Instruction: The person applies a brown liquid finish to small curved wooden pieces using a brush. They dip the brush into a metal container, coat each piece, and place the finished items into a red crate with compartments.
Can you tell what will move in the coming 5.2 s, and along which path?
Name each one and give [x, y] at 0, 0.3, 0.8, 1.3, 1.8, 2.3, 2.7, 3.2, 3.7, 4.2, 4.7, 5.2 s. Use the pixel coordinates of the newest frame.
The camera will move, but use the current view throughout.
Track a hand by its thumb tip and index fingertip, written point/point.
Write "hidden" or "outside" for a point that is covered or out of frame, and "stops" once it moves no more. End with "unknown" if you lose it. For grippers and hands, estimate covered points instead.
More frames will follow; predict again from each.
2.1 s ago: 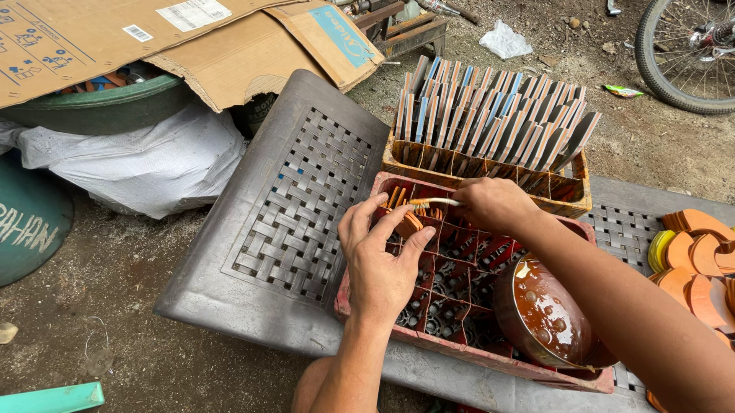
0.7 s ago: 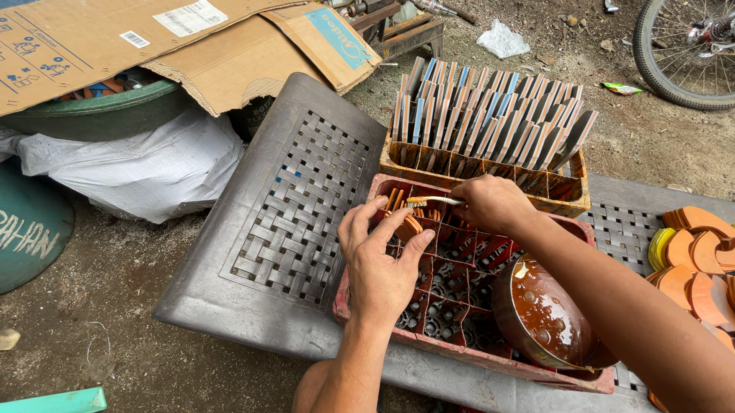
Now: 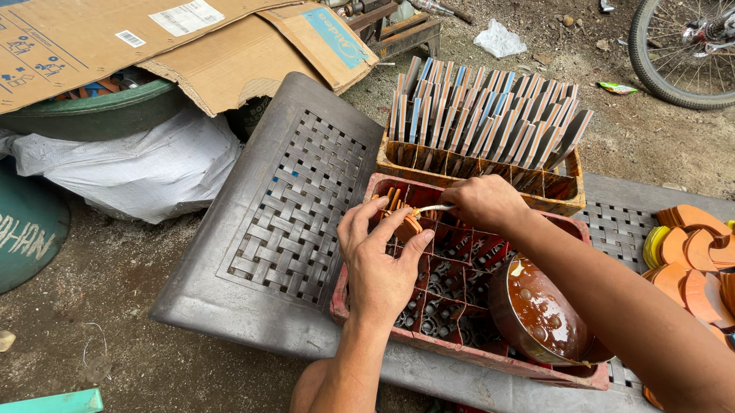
white and blue toothbrush: [442, 208] [438, 203] [460, 166] [459, 195] [469, 175] [455, 188] [443, 195] [448, 201] [452, 195] [456, 188] [452, 195] [453, 194]
right hand: [451, 205]/[456, 206] [448, 207]/[450, 198] [454, 196]/[467, 182] [471, 213]/[471, 200] [460, 203]/[485, 180] [460, 211]/[460, 202] [445, 214]/[453, 201] [468, 211]/[462, 200] [468, 206]/[467, 194] [453, 212]/[475, 184] [455, 225]/[469, 183] [459, 209]/[475, 190]

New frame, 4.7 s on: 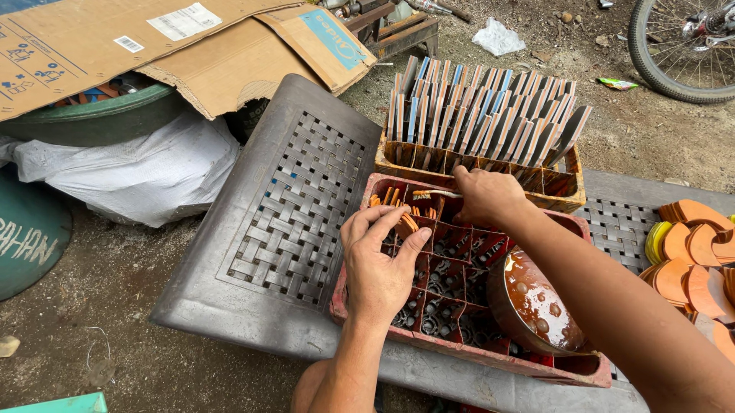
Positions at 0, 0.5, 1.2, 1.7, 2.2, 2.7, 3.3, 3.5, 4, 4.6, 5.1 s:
right hand: [453, 224]/[466, 181] [457, 208]/[472, 188] [458, 219]/[467, 201] [462, 216]/[459, 207] [467, 204]/[477, 209] [470, 211]/[469, 192] [460, 213]/[471, 202] [457, 213]/[464, 203] [460, 203]/[465, 199] [462, 212]/[477, 208] [464, 210]/[474, 206]

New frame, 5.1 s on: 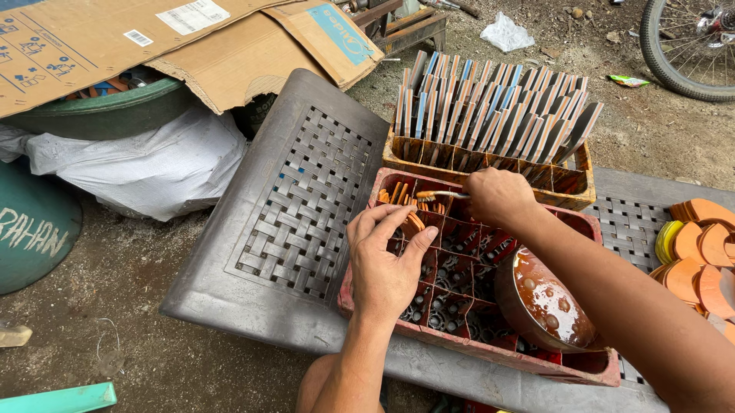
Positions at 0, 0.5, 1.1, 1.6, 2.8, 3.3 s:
white and blue toothbrush: [452, 194] [482, 181] [450, 185] [468, 175] [684, 213] [653, 272]
stack of curved orange pieces: [412, 225] [415, 226] [419, 226] [417, 226] [464, 261] [504, 281]
small bunch of curved orange pieces: hidden [465, 213] [460, 210] [465, 202] [611, 236] [595, 297]
left hand: [436, 233]/[413, 208] [438, 234]/[415, 209] [443, 236]/[421, 212] [442, 235]/[420, 211] [463, 302]/[488, 273] [498, 278]/[500, 262]
right hand: [471, 208]/[481, 204] [483, 207]/[478, 205] [465, 209]/[465, 203] [482, 193]/[478, 182] [649, 240]/[632, 242] [630, 302]/[613, 301]

